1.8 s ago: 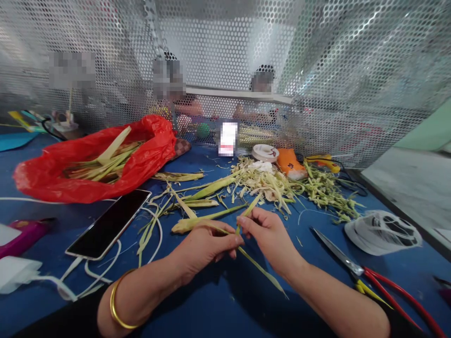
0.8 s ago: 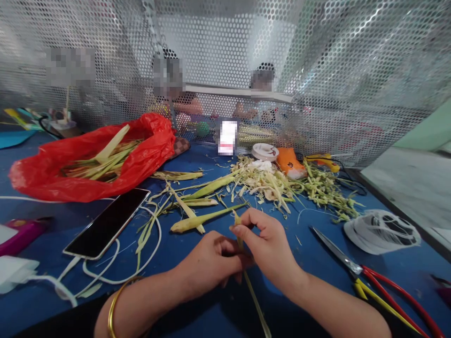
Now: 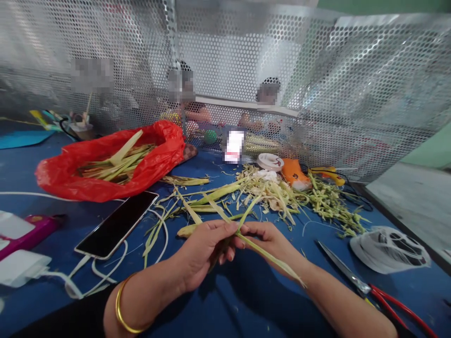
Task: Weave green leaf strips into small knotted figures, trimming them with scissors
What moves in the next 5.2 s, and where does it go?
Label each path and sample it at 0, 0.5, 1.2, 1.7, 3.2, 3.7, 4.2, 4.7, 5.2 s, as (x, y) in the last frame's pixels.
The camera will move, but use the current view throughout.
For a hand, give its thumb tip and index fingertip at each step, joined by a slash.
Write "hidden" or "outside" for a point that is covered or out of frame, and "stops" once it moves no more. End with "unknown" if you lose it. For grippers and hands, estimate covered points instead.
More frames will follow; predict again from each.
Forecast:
woven green leaf strips: (238, 233) (237, 237) (241, 243) (243, 245) (239, 237) (240, 235) (242, 254) (242, 248) (247, 258)
left hand: (196, 224)/(198, 236) (195, 227)/(201, 233) (200, 232)/(205, 241) (205, 239)/(205, 247) (205, 243)/(208, 237) (205, 242)/(206, 238) (207, 268)/(212, 287) (206, 236)/(209, 255) (215, 251)/(210, 267)
right hand: (195, 237)/(196, 253) (205, 228)/(201, 238) (202, 226)/(202, 234) (204, 223)/(206, 235) (194, 276)/(188, 269) (194, 267)/(182, 258) (199, 240)/(200, 250) (206, 235)/(204, 242) (207, 229)/(203, 229)

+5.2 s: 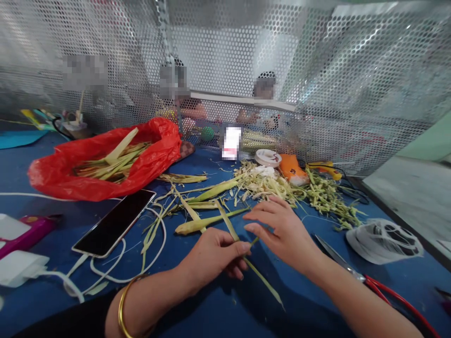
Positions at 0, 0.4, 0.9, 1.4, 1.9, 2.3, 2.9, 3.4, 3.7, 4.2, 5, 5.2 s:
woven green leaf strips: (243, 251) (243, 250) (235, 226) (232, 223) (240, 231) (235, 228) (231, 226) (239, 237) (233, 232) (238, 232) (240, 235) (239, 238)
left hand: (212, 245)/(207, 261) (209, 241)/(207, 269) (198, 229)/(200, 232) (194, 223)/(196, 221) (204, 233)/(208, 230) (201, 232)/(200, 227) (196, 229)/(196, 230) (212, 247)/(211, 246) (202, 233)/(199, 239) (203, 237)/(197, 230) (196, 242)/(194, 237) (194, 243)/(196, 244)
right hand: (204, 224)/(201, 224) (198, 235)/(197, 246) (204, 247)/(189, 234) (194, 258)/(181, 245) (205, 223)/(206, 234) (199, 223)/(205, 225) (200, 245)/(187, 248) (205, 226)/(208, 237) (206, 224)/(205, 220) (210, 221)/(205, 227) (207, 238)/(210, 248) (205, 235)/(209, 243)

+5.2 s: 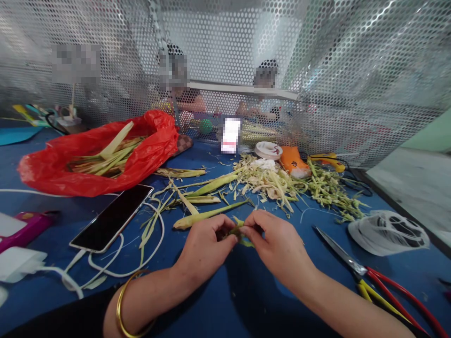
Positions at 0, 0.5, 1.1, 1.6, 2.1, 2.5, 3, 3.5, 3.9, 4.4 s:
woven green leaf strips: (239, 232) (248, 245) (247, 243) (237, 232) (242, 236) (230, 216) (233, 214) (231, 216) (233, 220) (236, 223)
left hand: (193, 237)/(195, 238) (195, 255)/(198, 257) (210, 251)/(202, 263) (204, 230)/(201, 241) (207, 240)/(198, 256) (197, 218)/(195, 228) (196, 220)/(194, 222) (194, 216)/(192, 218) (200, 225)/(195, 223) (200, 225)/(193, 231)
right hand: (204, 228)/(208, 237) (205, 219)/(209, 231) (204, 214)/(206, 223) (204, 208)/(210, 222) (204, 212)/(212, 226) (214, 206)/(214, 211) (185, 241)/(195, 257) (186, 247)/(193, 261) (202, 223)/(201, 237) (206, 231)/(212, 243)

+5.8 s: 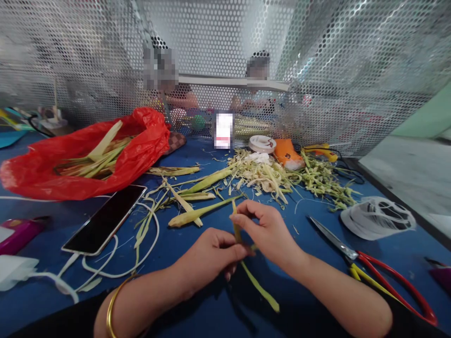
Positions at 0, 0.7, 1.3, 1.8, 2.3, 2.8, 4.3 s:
woven green leaf strips: (242, 251) (235, 232) (229, 211) (225, 208) (224, 210) (227, 213) (236, 237)
left hand: (212, 247)/(203, 267) (198, 231)/(199, 246) (190, 219)/(194, 216) (189, 215)/(189, 206) (186, 217)/(184, 205) (190, 220)/(191, 218) (203, 238)/(204, 246)
right hand: (192, 215)/(195, 222) (193, 210)/(200, 220) (215, 195)/(216, 201) (188, 223)/(197, 239) (186, 232)/(194, 245) (195, 217)/(194, 225) (197, 212)/(197, 202)

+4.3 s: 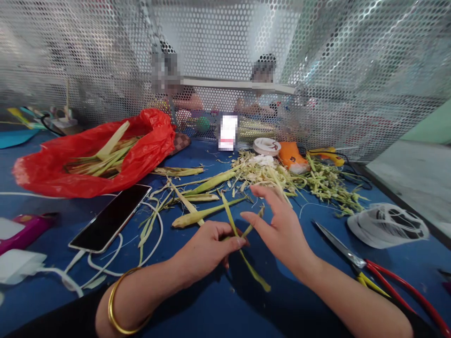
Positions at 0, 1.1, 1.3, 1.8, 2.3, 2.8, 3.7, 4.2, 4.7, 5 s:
woven green leaf strips: (240, 241) (232, 221) (234, 223) (236, 228) (232, 224) (236, 221) (240, 231) (227, 212) (226, 211) (234, 211)
left hand: (207, 241)/(207, 249) (188, 212)/(194, 220) (192, 217)/(197, 223) (194, 225)/(196, 227) (191, 221)/(192, 219) (189, 214)/(199, 216) (204, 231)/(203, 243) (189, 214)/(193, 211) (191, 217)/(189, 211) (196, 227)/(195, 206)
right hand: (201, 214)/(201, 204) (192, 223)/(200, 237) (198, 222)/(202, 234) (202, 223)/(206, 235) (197, 223)/(197, 230) (197, 221)/(193, 224) (198, 217)/(197, 225) (197, 223)/(194, 218) (213, 203)/(208, 202) (203, 210)/(203, 216)

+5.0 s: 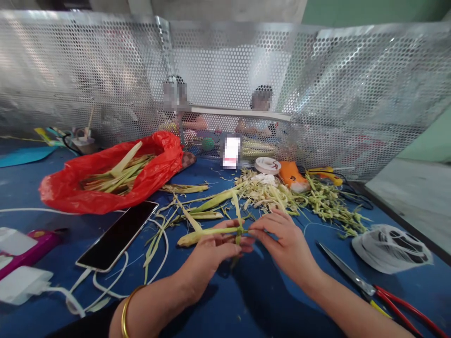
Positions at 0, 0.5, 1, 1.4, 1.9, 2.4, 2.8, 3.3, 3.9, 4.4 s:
woven green leaf strips: (240, 231) (246, 241) (243, 251) (250, 264) (236, 237) (236, 239) (241, 241) (233, 232) (238, 241) (242, 243)
left hand: (204, 246)/(202, 225) (197, 232)/(201, 233) (205, 248)/(206, 253) (217, 270)/(215, 288) (197, 237)/(200, 236) (201, 237)/(199, 231) (205, 244)/(204, 238) (196, 232)/(195, 231) (207, 251)/(205, 248) (209, 252)/(208, 249)
right hand: (210, 229)/(209, 235) (214, 232)/(213, 240) (222, 221)/(214, 223) (201, 245)/(206, 256) (205, 249)/(197, 252) (197, 271)/(181, 262) (208, 251)/(203, 256) (203, 236)/(202, 247) (207, 241)/(202, 248) (205, 238)/(209, 249)

